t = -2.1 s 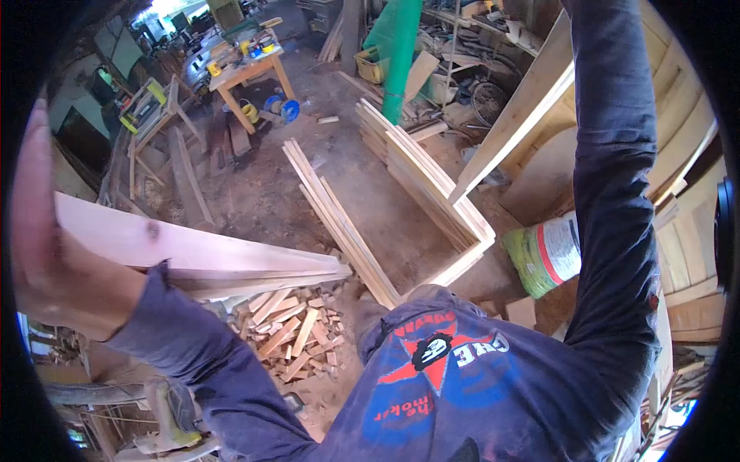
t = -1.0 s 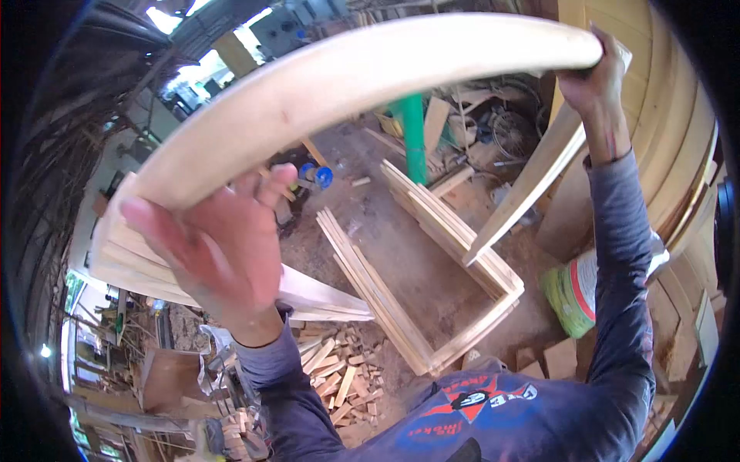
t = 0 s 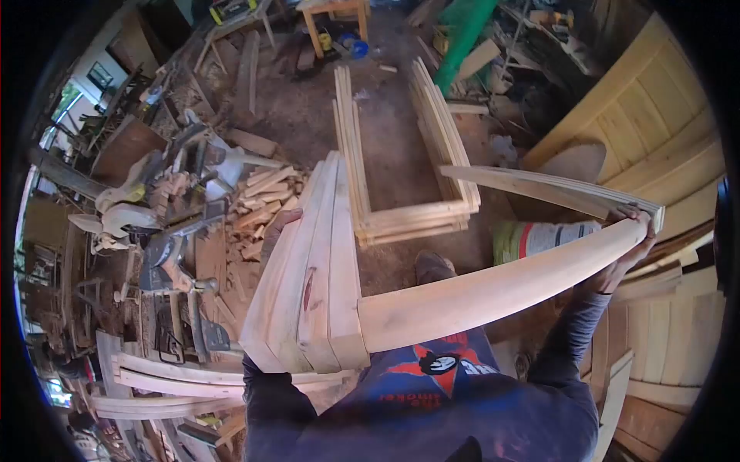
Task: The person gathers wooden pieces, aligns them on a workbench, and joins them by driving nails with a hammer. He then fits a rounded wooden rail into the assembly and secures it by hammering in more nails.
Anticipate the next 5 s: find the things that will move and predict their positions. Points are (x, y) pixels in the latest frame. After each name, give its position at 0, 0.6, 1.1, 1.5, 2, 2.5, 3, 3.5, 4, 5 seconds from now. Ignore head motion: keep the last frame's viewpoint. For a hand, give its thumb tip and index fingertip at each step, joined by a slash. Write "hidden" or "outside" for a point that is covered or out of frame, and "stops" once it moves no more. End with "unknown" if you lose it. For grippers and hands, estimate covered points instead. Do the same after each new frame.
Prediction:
wooden frame assembly with rounded rail: (497, 295) (502, 369) (483, 387) (475, 392) (472, 391) (468, 393) (462, 394) (447, 341) (414, 218) (128, 51)
left hand: (281, 211)/(312, 209) (326, 285)/(330, 280) (332, 308)/(340, 305) (353, 295)/(341, 288) (358, 267)/(319, 257) (358, 267)/(332, 259) (324, 309)/(340, 312) (325, 370)/(332, 360) (283, 303)/(283, 290) (88, 362)/(77, 359)
right hand: (649, 222)/(637, 209) (605, 304)/(595, 301) (583, 333)/(566, 335) (570, 339)/(553, 346) (565, 343)/(547, 350) (555, 344)/(545, 348) (559, 338)/(548, 343) (565, 246)/(556, 247) (556, 120)/(545, 122) outside

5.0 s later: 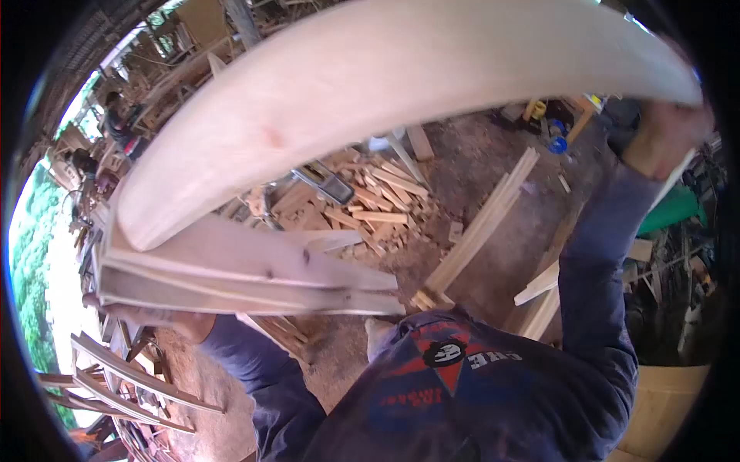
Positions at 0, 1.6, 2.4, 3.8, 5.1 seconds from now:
wooden frame assembly with rounded rail: (382, 69) (261, 126) (256, 118) (228, 121) (209, 172)
left hand: (105, 301)/(96, 259) (186, 244)/(158, 248) (175, 229)/(176, 223) (194, 158)/(171, 162) (257, 415)/(265, 421)

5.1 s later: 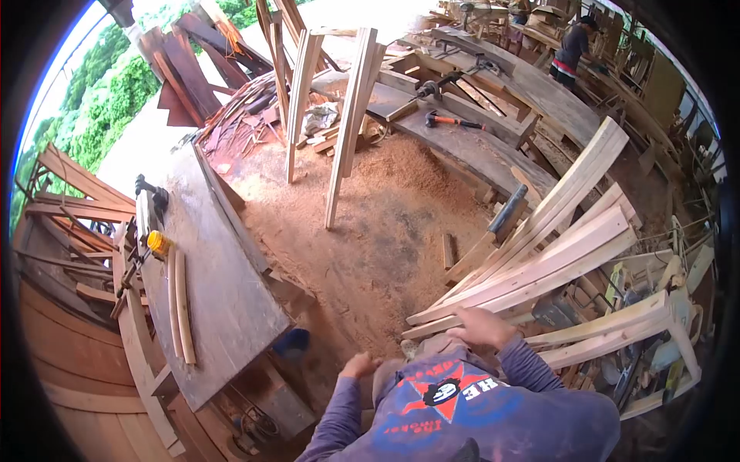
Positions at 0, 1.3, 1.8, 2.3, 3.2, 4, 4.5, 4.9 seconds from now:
bundle of square wooden posts: (538, 277) (537, 264) (553, 266) (545, 277) (518, 262) (379, 255) (219, 205) (219, 191)
second bundle of square wooden posts: (549, 254) (556, 239) (558, 245) (547, 259) (562, 270) (423, 216) (348, 139) (358, 87)
left hand: (382, 354)/(371, 355) (359, 232)/(352, 229) (444, 309)/(439, 307) (496, 280)/(494, 265) (514, 279)/(524, 221) (338, 275)/(341, 200) (207, 202)/(207, 197) (201, 165)/(193, 177)
right hand: (451, 333)/(458, 315) (600, 210)/(631, 211) (616, 211)/(625, 207) (613, 224)/(628, 221) (520, 270)/(606, 252) (379, 242)/(390, 215) (417, 64)/(438, 60) (384, 43)/(405, 40)

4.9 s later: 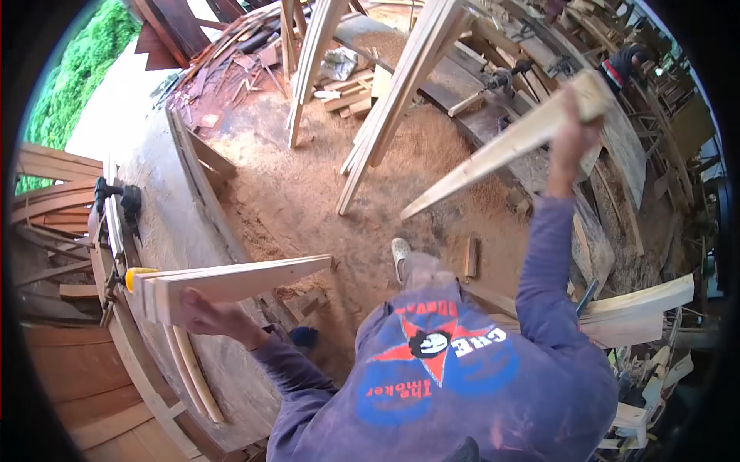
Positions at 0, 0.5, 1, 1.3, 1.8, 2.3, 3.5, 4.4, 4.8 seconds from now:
bundle of square wooden posts: (225, 284) (227, 190) (206, 164) (207, 174) (206, 125) (206, 116) (144, 192) (140, 157) (144, 176)
second bundle of square wooden posts: (509, 144) (481, 100) (476, 87) (489, 84) (486, 112) stops
left hand: (187, 285)/(175, 282) (173, 166)/(155, 191) (162, 140)/(144, 161) (157, 158)/(149, 172) (189, 111)/(169, 124) (210, 97)/(174, 130) (183, 196)/(173, 216) (164, 144)/(159, 167) (158, 155)/(160, 175)
right hand: (577, 86)/(592, 87) (524, 27)/(551, 41) (503, 26)/(537, 43) (521, 43)/(538, 56) (519, 55)/(529, 59) (314, 53)/(312, 32) (116, 171)/(115, 186) (114, 143)/(116, 164) (111, 178)/(116, 200)

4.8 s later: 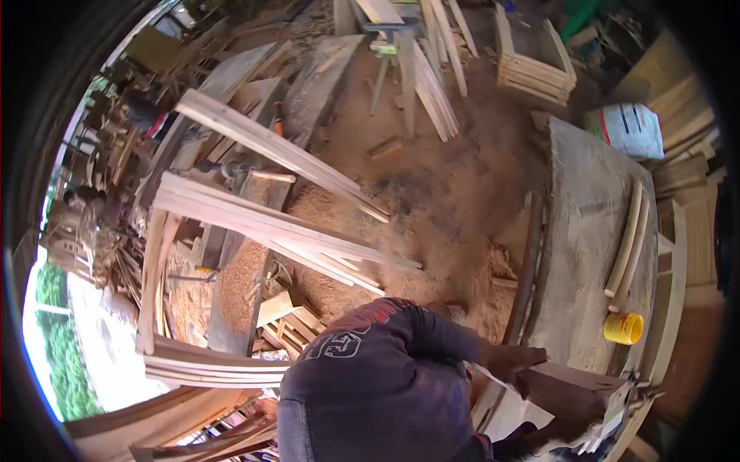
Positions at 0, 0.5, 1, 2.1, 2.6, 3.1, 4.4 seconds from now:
bundle of square wooden posts: (561, 390) (534, 409) (548, 385) (550, 314) (544, 310) (522, 431) (550, 444)
left hand: (532, 391)/(544, 374) (497, 413)/(518, 383) (503, 391)/(521, 365) (506, 330)/(527, 302) (501, 325)/(525, 300) (505, 401)/(518, 397) (501, 425)/(508, 422)
right hand: (596, 422)/(604, 400) (568, 435)/(578, 415) (591, 393)/(603, 374) (569, 320)/(593, 303) (565, 320)/(592, 314) (520, 443)/(547, 453) outside

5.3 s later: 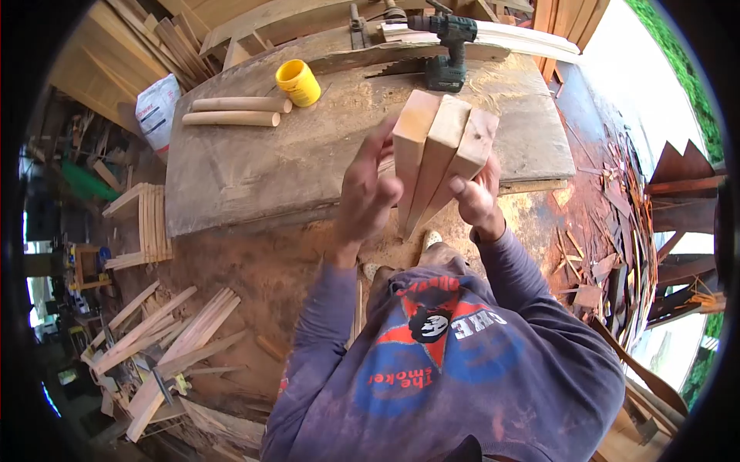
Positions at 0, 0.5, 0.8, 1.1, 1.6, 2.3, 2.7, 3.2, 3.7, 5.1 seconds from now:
bundle of square wooden posts: (437, 156) (454, 150) (458, 156) (430, 179) (410, 175) (420, 178) (428, 128) (428, 163) (425, 163) (433, 143)
single square wooden post: (410, 144) (422, 129) (424, 137) (404, 168) (388, 167) (396, 143) (434, 219) (440, 208) (418, 205) (434, 222)
left hand: (387, 179)/(399, 116) (452, 125)/(420, 107) (458, 147)/(413, 119) (434, 174)/(399, 140) (423, 179)/(397, 158) (420, 135)/(399, 114) (451, 216)/(443, 190) (455, 215)/(446, 184) (440, 196)/(427, 176) (356, 204)/(352, 190)
right hand: (449, 181)/(449, 116) (425, 196)/(434, 158) (426, 208)/(424, 183) (413, 225)/(412, 200) (398, 220)/(412, 176) (395, 61)/(401, 80) (417, 40)/(419, 52) (412, 81)/(437, 64) (417, 88)/(428, 81) (440, 213)/(446, 203)

